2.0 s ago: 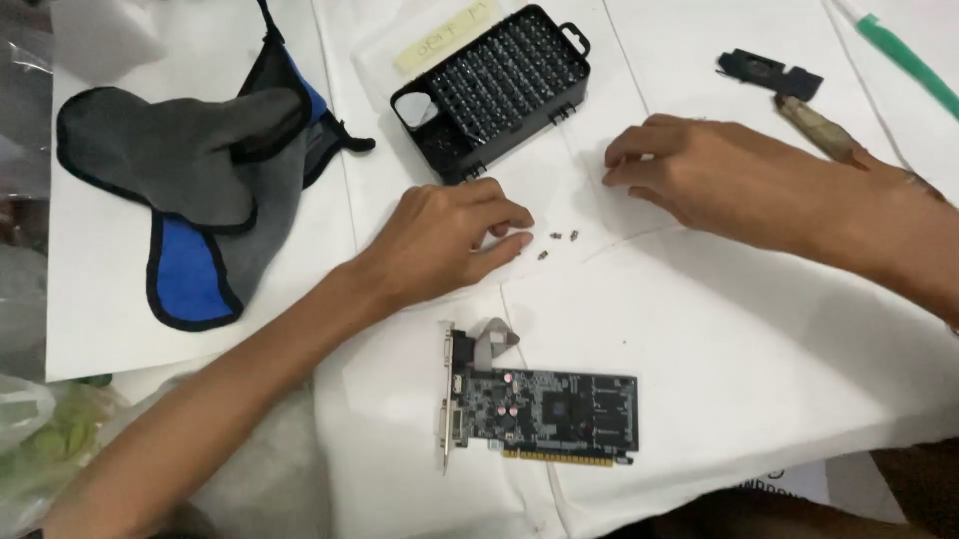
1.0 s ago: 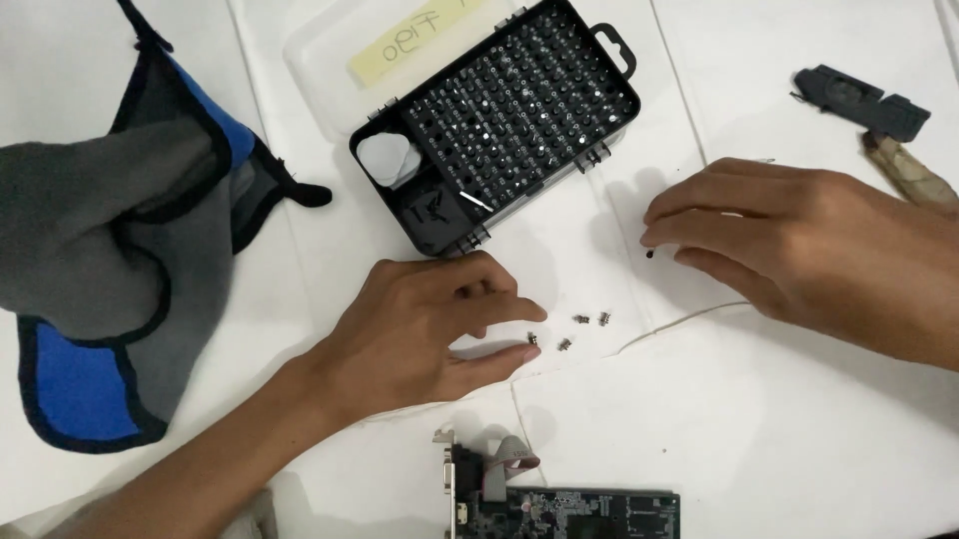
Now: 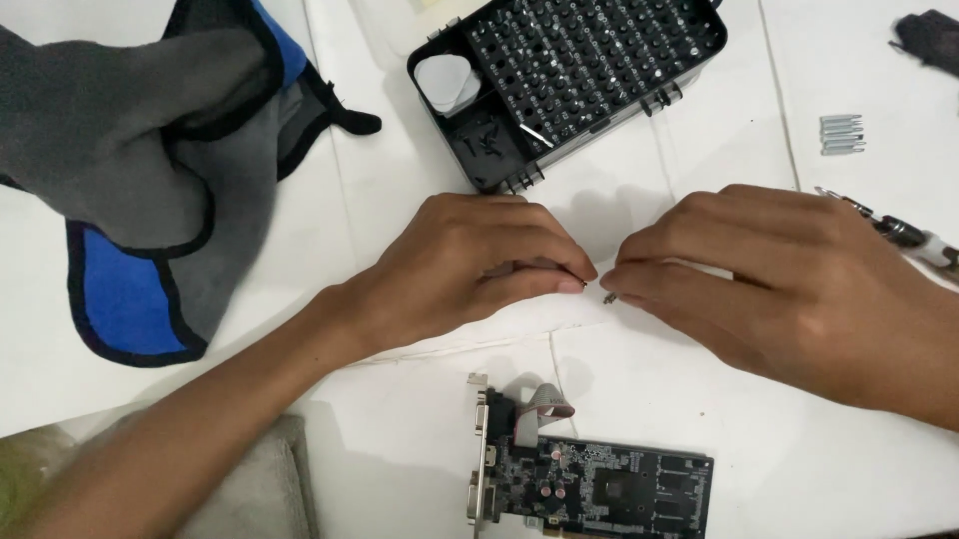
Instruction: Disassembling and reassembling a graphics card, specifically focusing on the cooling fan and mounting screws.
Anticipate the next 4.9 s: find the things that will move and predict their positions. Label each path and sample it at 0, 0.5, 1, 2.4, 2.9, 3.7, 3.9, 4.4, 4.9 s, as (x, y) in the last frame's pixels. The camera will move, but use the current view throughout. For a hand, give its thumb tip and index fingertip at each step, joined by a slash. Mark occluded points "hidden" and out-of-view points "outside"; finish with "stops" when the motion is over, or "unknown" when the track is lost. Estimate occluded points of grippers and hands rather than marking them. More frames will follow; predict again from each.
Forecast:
small spring-loaded screw: (583, 283) (614, 281) (631, 297) (633, 310) (630, 301) (629, 289) (628, 290) (617, 273) (609, 265)
left hand: (578, 287)/(590, 278) (609, 293)/(614, 274) (615, 303)/(631, 281) (620, 312)/(627, 308) (617, 297)/(624, 302) (619, 298)/(623, 294) (617, 293)/(622, 297) (610, 285)/(616, 282) (607, 282)/(615, 284)
right hand: (618, 288)/(622, 281) (622, 286)/(630, 268) (644, 308)/(646, 289) (635, 296)/(661, 297) (631, 316)/(647, 292) (641, 297)/(639, 264) (634, 300)/(634, 268) (629, 283)/(638, 268) (629, 273)/(629, 260)

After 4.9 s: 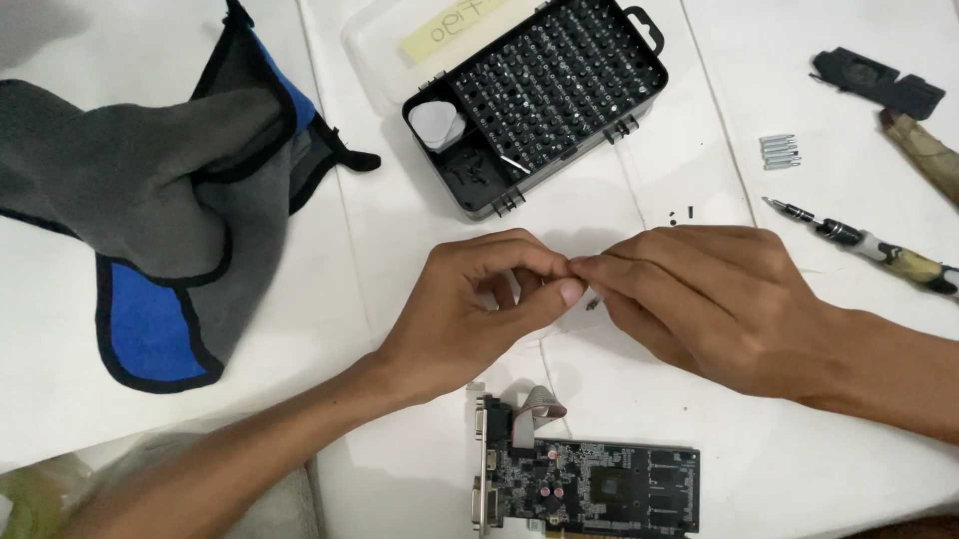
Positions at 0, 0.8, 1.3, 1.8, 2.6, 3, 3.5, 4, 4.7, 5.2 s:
small spring-loaded screw: (575, 273) (589, 292) (587, 291) (599, 301) (615, 316) (639, 415) (575, 514) (576, 514) outside outside
left hand: (575, 287)/(583, 289) (568, 296)/(581, 272) (571, 293)/(580, 275) (577, 314)/(595, 291) (600, 345)/(603, 333) (637, 452)/(642, 397) (571, 496)/(568, 436) (566, 519)/(559, 457) outside/(567, 528) outside
right hand: (593, 278)/(591, 266) (595, 311)/(591, 278) (595, 306)/(584, 275) (650, 263)/(640, 236) (690, 313)/(723, 312) (720, 481)/(720, 452) outside (605, 538)/outside outside/(563, 526) outside

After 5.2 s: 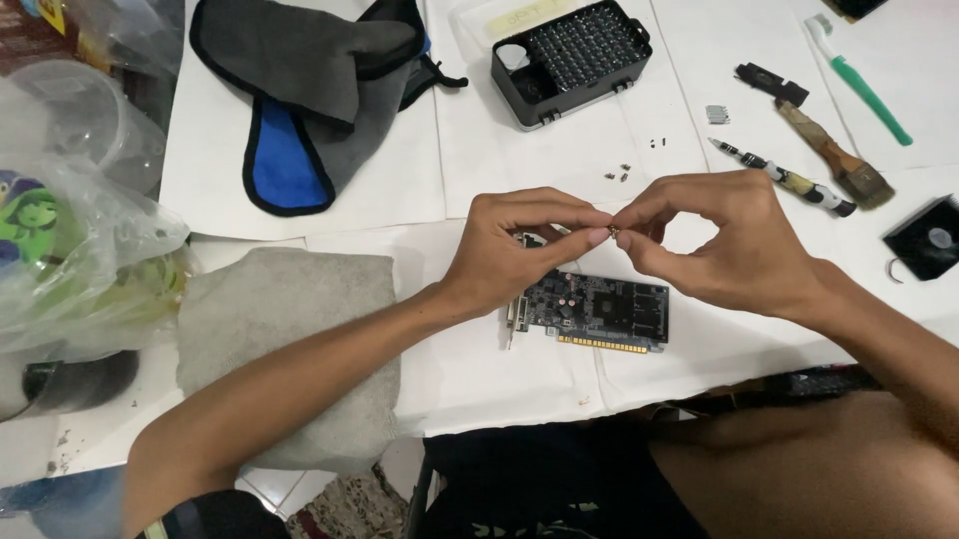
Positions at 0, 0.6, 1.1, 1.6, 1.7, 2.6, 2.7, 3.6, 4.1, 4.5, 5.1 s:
small spring-loaded screw: (613, 231) (612, 234) (609, 232) (604, 211) (602, 210) (598, 216) (600, 218) (623, 161) hidden hidden hidden
left hand: (604, 237)/(609, 219) (600, 241)/(610, 222) (599, 239)/(608, 223) (599, 225)/(607, 203) (596, 220)/(606, 200) (589, 219)/(560, 198) (591, 220)/(560, 199) (578, 212)/(572, 207) stops
right hand: (616, 234)/(614, 227) (613, 245)/(615, 240) (611, 240)/(614, 234) (611, 215)/(610, 205) (608, 216)/(608, 206) (605, 232)/(597, 214) (606, 235)/(603, 217) (626, 172)/(627, 161) (606, 196)/(602, 185) (632, 173)/(619, 163) (613, 176)/(605, 179)

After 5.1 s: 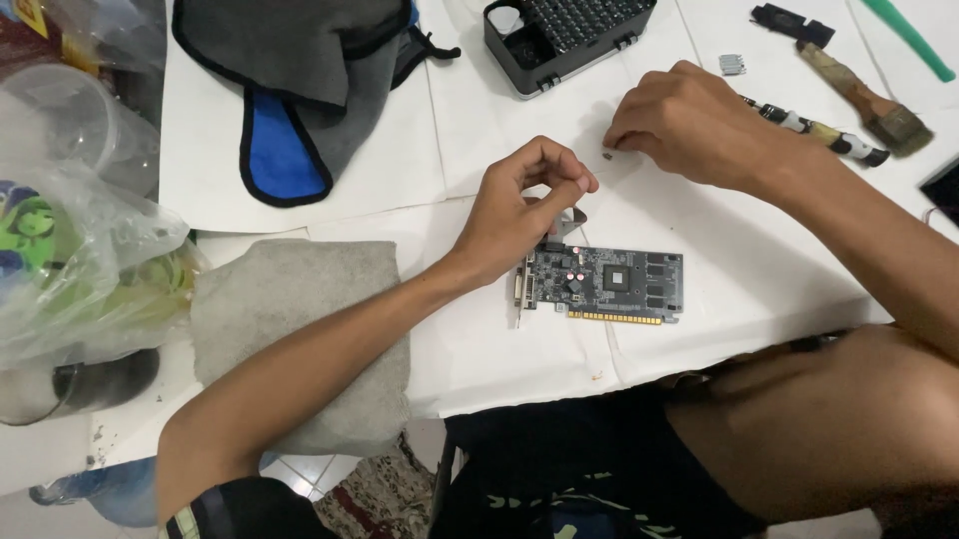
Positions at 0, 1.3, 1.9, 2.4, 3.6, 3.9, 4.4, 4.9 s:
small spring-loaded screw: hidden (630, 130) (628, 144) (628, 146) (596, 159) (593, 161) (584, 160) (587, 148)
left hand: (581, 184)/(577, 182) (582, 184)/(578, 184) (585, 181)/(588, 170) (585, 180)/(599, 163) (585, 173)/(587, 156) (583, 170)/(588, 151) (572, 165)/(582, 154) (575, 155)/(583, 151)
right hand: (620, 139)/(613, 143) (645, 140)/(642, 135) (639, 158)/(640, 150) (633, 167)/(638, 146) (600, 163)/(596, 151) (598, 168)/(594, 154) (587, 165)/(600, 162) (587, 152)/(603, 149)

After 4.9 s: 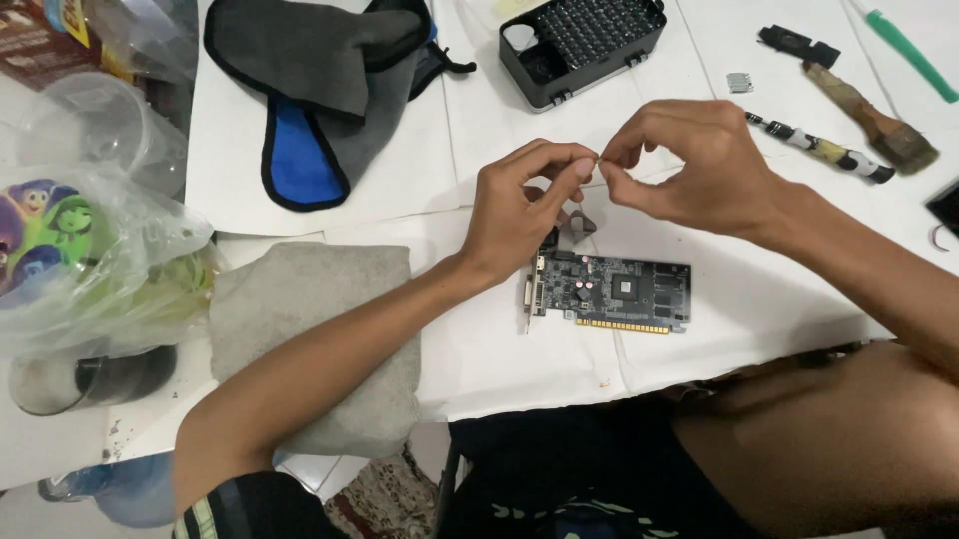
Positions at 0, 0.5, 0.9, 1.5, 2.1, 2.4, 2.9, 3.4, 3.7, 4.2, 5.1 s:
small spring-loaded screw: (598, 160) (637, 143) (642, 151) stops
left hand: (587, 167)/(594, 163) (601, 192)/(610, 191) (605, 193)/(611, 193) (606, 194)/(612, 192) (608, 192)/(614, 190) (598, 190)/(608, 180) (591, 187)/(601, 177) (597, 186)/(606, 169) (619, 176)/(620, 147) (618, 169)/(612, 158) (609, 160)/(613, 158)
right hand: (599, 164)/(614, 161) (656, 153)/(659, 150) (667, 130)/(656, 127) (656, 135)/(648, 137) (654, 153)/(647, 135) (631, 165)/(624, 156) (633, 161)/(624, 155) (645, 161)/(632, 143) (667, 145)/(652, 133) (641, 150)/(641, 145) (651, 148)/(639, 145)

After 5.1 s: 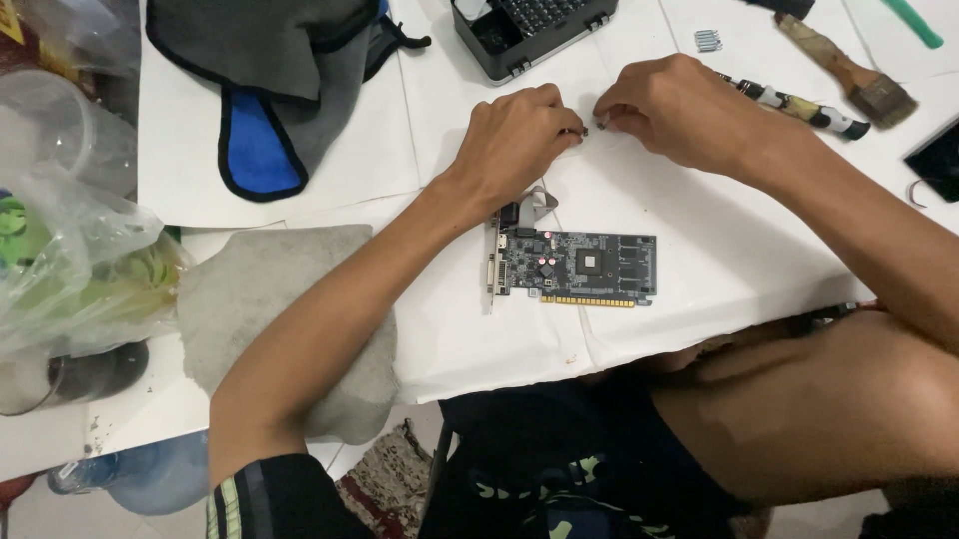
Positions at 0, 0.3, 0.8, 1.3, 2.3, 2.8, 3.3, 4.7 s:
graphics card: (574, 265) (574, 265) (574, 265) (570, 267) (571, 269) (572, 263) (561, 268) (528, 278)
black heatsink with cooling fan: (935, 160) (935, 160) (935, 160) (935, 160) (935, 160) outside (849, 181) (582, 260)
left hand: (572, 133)/(577, 131) (568, 132)/(580, 129) (561, 141)/(560, 121) (521, 303)/(532, 192) (520, 256)/(522, 205) (538, 301)/(543, 201) (536, 307)/(536, 207) (532, 330)/(531, 228)
right hand: (613, 119)/(602, 116) (611, 116)/(599, 109) (617, 118)/(599, 106) (612, 303)/(591, 220) (692, 218)/(660, 164) outside/(944, 127) (825, 253)/(795, 145) (593, 295)/(557, 233)

